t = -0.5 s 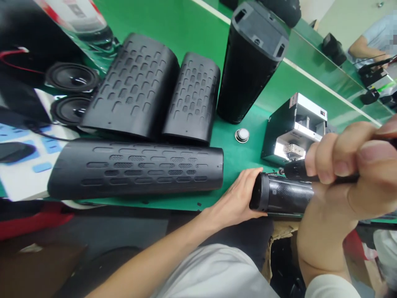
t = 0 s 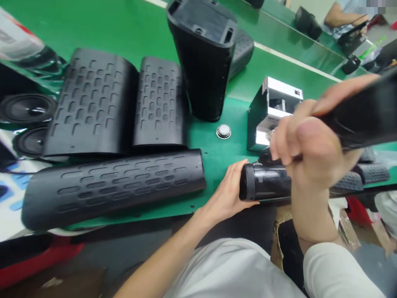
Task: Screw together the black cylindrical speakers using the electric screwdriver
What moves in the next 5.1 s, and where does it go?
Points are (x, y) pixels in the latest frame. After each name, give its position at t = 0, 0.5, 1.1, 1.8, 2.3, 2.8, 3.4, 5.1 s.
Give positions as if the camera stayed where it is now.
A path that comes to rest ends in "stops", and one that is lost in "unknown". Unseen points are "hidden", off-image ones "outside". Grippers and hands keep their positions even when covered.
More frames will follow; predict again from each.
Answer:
black electric screwdriver: (332, 131) outside outside (395, 130) (380, 126) (358, 122) hidden outside

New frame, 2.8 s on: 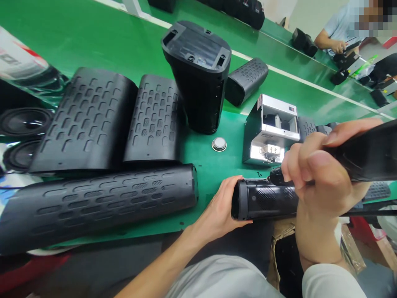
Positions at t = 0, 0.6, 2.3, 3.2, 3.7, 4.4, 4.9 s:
black electric screwdriver: (338, 160) hidden outside outside outside outside outside

